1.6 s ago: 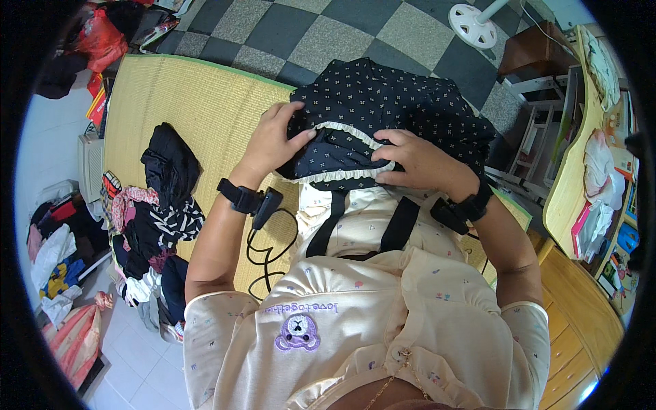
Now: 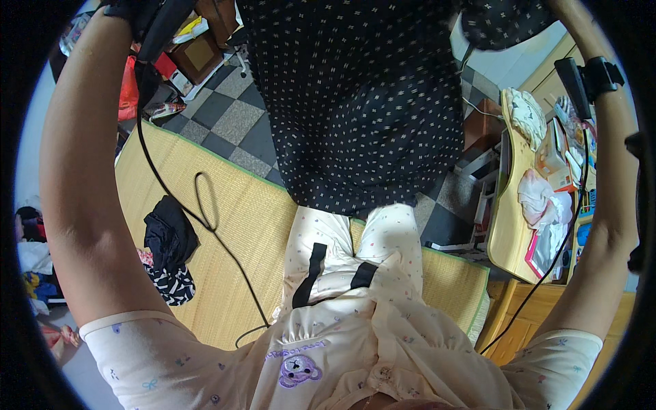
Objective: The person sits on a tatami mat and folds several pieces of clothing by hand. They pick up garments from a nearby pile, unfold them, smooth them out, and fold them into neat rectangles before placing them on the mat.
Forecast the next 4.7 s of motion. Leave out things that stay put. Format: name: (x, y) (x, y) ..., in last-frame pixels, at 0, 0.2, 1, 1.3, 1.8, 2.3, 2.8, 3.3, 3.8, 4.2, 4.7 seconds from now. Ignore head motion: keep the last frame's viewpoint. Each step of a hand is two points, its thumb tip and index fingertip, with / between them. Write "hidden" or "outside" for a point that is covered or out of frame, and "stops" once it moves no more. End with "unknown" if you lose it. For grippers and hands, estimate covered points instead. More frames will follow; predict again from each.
black patterned dress with cream trim: (364, 92) (369, 82) (367, 86) (369, 86) (361, 86) (389, 88) (383, 88) (352, 66) (382, 66) (392, 74) (389, 73)
right hand: outside outside (546, 1)/(542, 2) outside (523, 19)/(515, 9) outside outside outside outside outside outside

